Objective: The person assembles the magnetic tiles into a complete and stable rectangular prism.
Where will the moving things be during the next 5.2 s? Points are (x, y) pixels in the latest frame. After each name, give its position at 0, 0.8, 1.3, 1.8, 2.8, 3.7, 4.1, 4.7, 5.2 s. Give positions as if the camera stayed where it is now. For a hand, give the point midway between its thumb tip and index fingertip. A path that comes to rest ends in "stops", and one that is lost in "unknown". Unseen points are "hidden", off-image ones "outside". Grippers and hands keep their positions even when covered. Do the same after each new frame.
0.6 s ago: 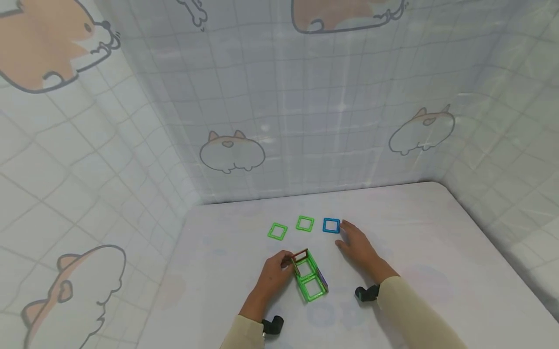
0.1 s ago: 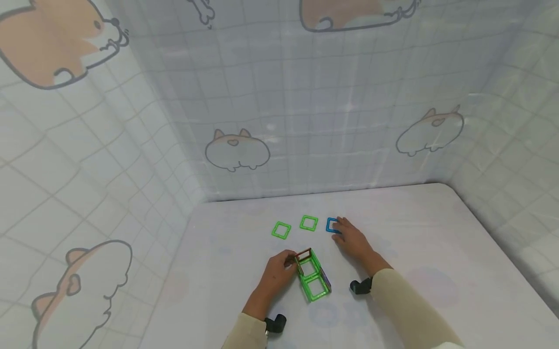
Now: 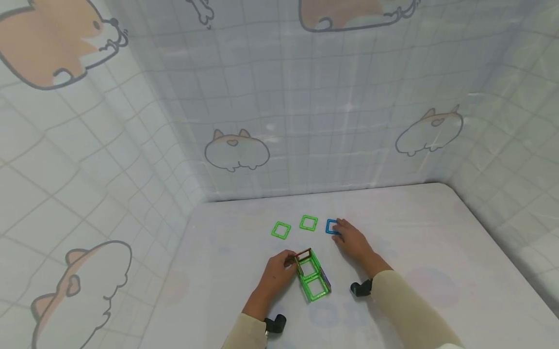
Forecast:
blue square magnetic tile: (334, 227) (339, 230) (344, 234) (345, 244) (349, 252) (353, 276) (347, 282) (338, 283) (338, 284)
left hand: (290, 262) (290, 263) (288, 266) (287, 272) (285, 279) (285, 288) (287, 292) stops
right hand: (327, 234) (336, 236) (341, 237) (339, 255) (343, 267) (343, 294) (337, 300) (332, 299) (342, 286)

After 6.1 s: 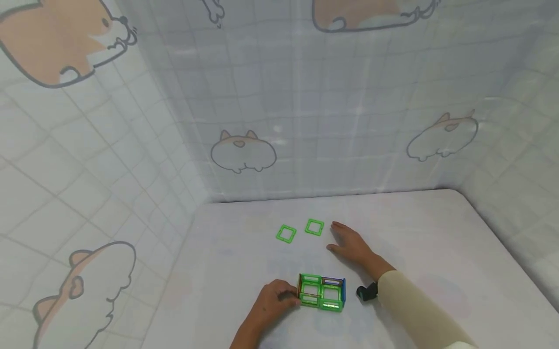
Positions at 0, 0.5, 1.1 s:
right hand: (322, 238) (312, 232) (317, 241)

